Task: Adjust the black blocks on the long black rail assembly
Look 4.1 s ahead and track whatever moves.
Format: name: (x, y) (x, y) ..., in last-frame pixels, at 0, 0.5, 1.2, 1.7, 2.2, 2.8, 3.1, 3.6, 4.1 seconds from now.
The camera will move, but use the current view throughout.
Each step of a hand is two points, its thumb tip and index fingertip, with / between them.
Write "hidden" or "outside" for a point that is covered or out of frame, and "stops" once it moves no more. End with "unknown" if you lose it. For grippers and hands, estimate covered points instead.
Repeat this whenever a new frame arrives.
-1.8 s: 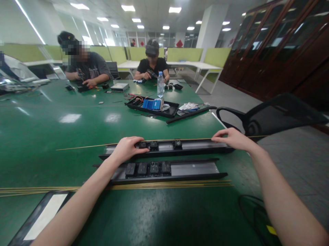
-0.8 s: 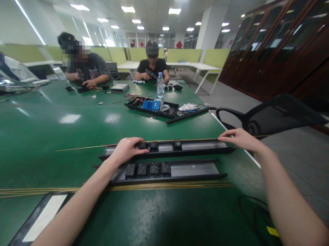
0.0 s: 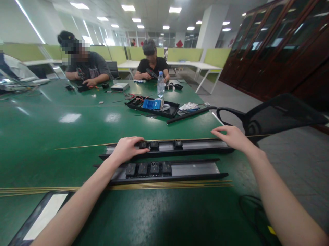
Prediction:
right hand: (213, 132)/(211, 134) (201, 135)/(199, 136) (196, 138)/(192, 136) (195, 139)/(192, 138) (187, 141)/(181, 137) (186, 140)/(180, 141) stops

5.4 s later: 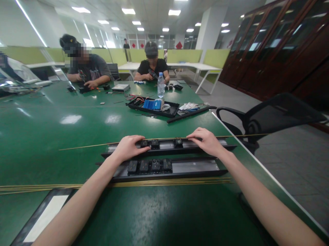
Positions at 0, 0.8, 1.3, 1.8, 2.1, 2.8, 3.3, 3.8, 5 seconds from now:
right hand: (191, 138)/(187, 138) (195, 138)/(195, 139) (196, 138)/(197, 139) (198, 137)/(201, 140) (199, 137)/(202, 140) (201, 137)/(204, 140) (202, 137)/(206, 140) (204, 137)/(208, 140) (209, 136)/(214, 140)

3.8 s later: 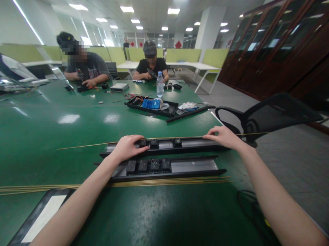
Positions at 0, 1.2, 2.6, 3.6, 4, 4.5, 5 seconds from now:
right hand: (202, 136)/(207, 140) (208, 135)/(213, 139) (208, 131)/(207, 131) (181, 137)/(183, 142) stops

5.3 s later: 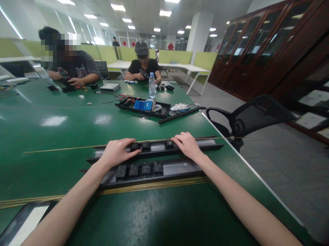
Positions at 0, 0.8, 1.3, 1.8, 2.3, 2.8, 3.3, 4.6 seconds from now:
right hand: (172, 139)/(175, 144) (172, 138)/(174, 144) (172, 138)/(175, 144) (173, 138)/(175, 144) (175, 138)/(175, 143) (176, 139)/(176, 143) (177, 138)/(177, 142) (188, 138)/(188, 140)

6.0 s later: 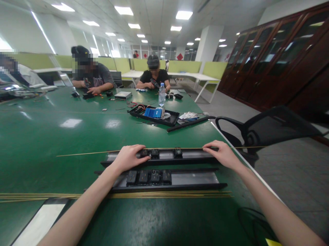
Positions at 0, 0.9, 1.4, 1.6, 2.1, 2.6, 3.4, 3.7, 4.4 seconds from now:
right hand: (204, 148)/(203, 149) (210, 148)/(209, 149) (214, 149)/(213, 149) (214, 148)/(213, 148) (212, 147)/(209, 146) (198, 149)/(195, 148) (189, 149)/(186, 150) (188, 149)/(186, 150) (184, 149)/(181, 150)

